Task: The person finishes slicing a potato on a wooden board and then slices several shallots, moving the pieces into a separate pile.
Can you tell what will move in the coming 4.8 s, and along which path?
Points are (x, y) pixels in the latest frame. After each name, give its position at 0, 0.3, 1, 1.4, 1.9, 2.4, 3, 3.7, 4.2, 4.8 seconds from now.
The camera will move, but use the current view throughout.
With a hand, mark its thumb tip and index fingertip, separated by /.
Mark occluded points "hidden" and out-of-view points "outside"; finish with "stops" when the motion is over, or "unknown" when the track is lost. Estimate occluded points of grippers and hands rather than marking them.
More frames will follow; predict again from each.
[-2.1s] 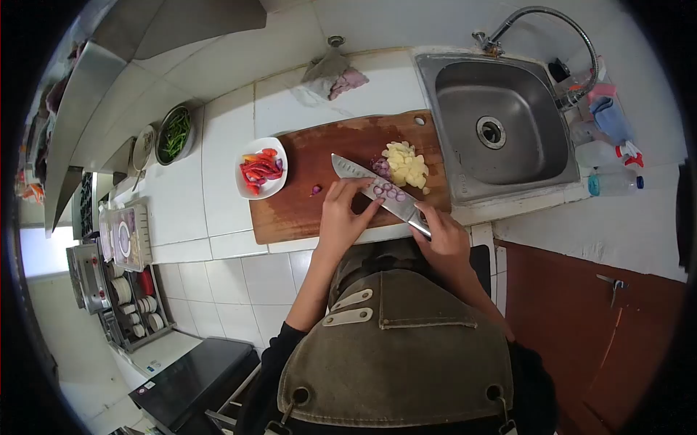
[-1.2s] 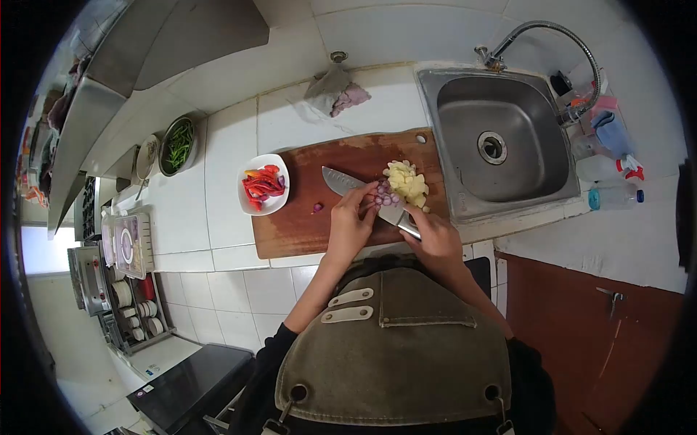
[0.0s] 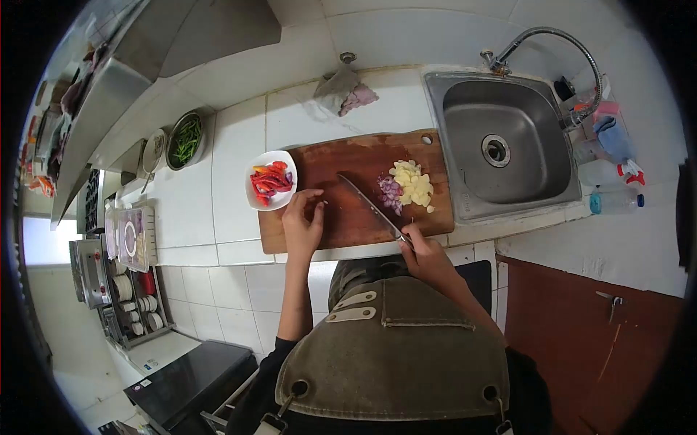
small purple shallot piece: (322, 203) (323, 209) (366, 211) stops
left hand: (320, 204)/(319, 192) (328, 210)/(325, 201) (366, 212)/(367, 208) stops
right hand: (402, 245)/(404, 236) (407, 238)/(411, 227) (406, 254)/(407, 241) (399, 242)/(400, 230) (396, 239)/(399, 232) (395, 236)/(398, 231) (398, 242)/(400, 236) (391, 233)/(393, 227) (397, 241)/(399, 233) (398, 243)/(400, 238)

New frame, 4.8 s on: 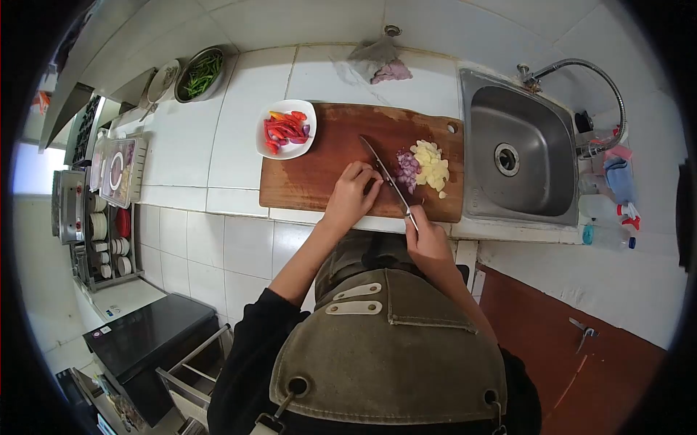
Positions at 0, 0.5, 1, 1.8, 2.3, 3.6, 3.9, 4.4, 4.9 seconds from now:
steel kitchen knife: (392, 182) (402, 165) (415, 167) (404, 150) (402, 160) (401, 182) (401, 184) (392, 174) (393, 176)
peeled purple shallot: hidden hidden hidden hidden (300, 134) (385, 178) stops
left hand: (378, 183)/(377, 177) (373, 185)/(374, 175) (277, 145)/(279, 139) (290, 145)/(294, 130) (299, 140)/(300, 131) (382, 181)/(383, 175) stops
right hand: (408, 220)/(410, 216) (413, 205)/(416, 196) (427, 207)/(428, 200) (421, 188)/(423, 183) (419, 200)/(421, 194) (414, 222)/(417, 214) (414, 226)/(417, 217) (405, 217)/(408, 209) (404, 218)/(409, 209)

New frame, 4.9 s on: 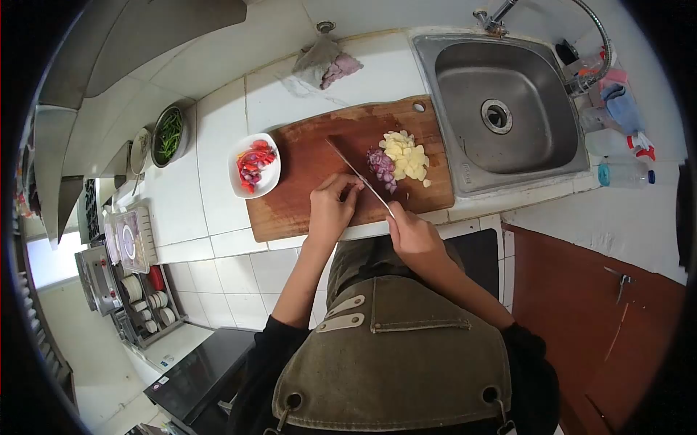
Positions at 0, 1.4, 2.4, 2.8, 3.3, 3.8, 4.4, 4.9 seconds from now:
steel kitchen knife: (366, 182) (361, 180) (358, 177) (364, 183) (365, 183) (359, 176) (355, 174) (352, 174)
right hand: (388, 221)/(392, 211) (385, 213)/(387, 203) (380, 212)/(384, 203) (388, 220)/(391, 211) (390, 223)/(395, 215) (381, 211)/(385, 202) stops

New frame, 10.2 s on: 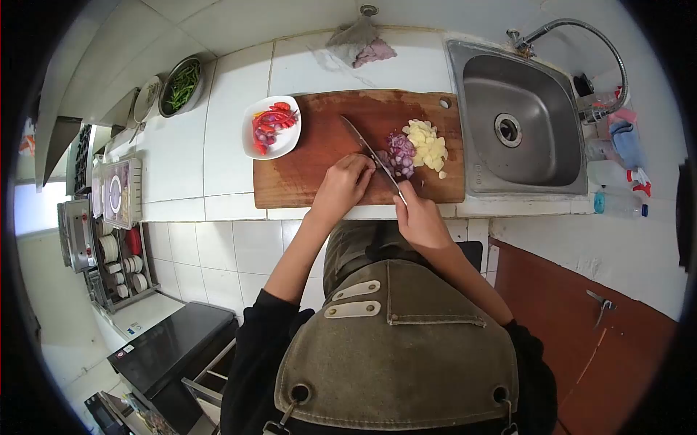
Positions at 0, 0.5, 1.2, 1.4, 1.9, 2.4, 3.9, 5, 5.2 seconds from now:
steel kitchen knife: (378, 160) (381, 163) (384, 163) (387, 168) (388, 152) (403, 161) (443, 172) (436, 184) (422, 182)
left hand: (369, 171)/(368, 166) (369, 171)/(368, 166) (350, 157)/(350, 152) (327, 152)/(327, 148) (401, 166)/(378, 119) (421, 164)/(383, 108) (417, 183)/(424, 159) (265, 144)/(255, 138) (265, 145)/(257, 140)
right hand: (395, 199)/(399, 191) (400, 203)/(402, 195) (406, 199)/(409, 192) (405, 203)/(408, 196) (419, 192)/(429, 167) (424, 204)/(438, 182) (476, 214)/(489, 201) (465, 228)/(482, 217) (449, 227)/(461, 211)

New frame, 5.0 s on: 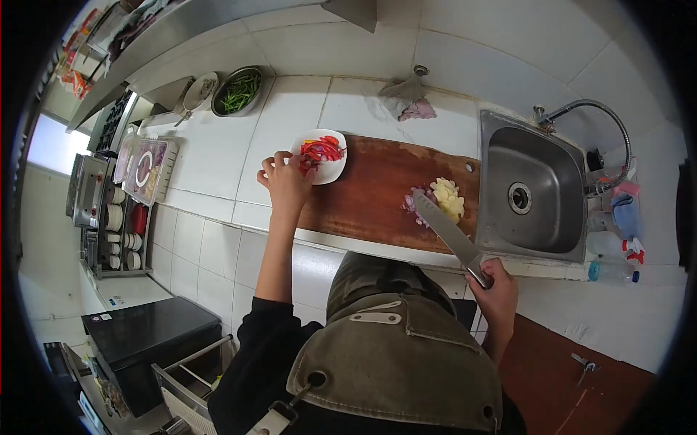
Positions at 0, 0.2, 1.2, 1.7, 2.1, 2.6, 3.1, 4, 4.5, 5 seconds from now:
steel kitchen knife: (451, 236) (439, 232) (420, 210) (422, 211) (419, 211) (418, 208) (416, 208) stops
peeled purple shallot: (304, 164) (305, 165) (397, 218) (403, 215) (408, 210) stops
left hand: (309, 170)/(302, 161) (309, 170)/(303, 164) (398, 226)/(400, 216) (400, 222)/(405, 214) (404, 213)/(406, 209) stops
right hand: (469, 277)/(485, 270) (456, 274)/(468, 262) (428, 251)/(433, 242) (430, 250)/(435, 242) (426, 250)/(431, 248) (425, 248)/(431, 248) (423, 247)/(429, 248) stops

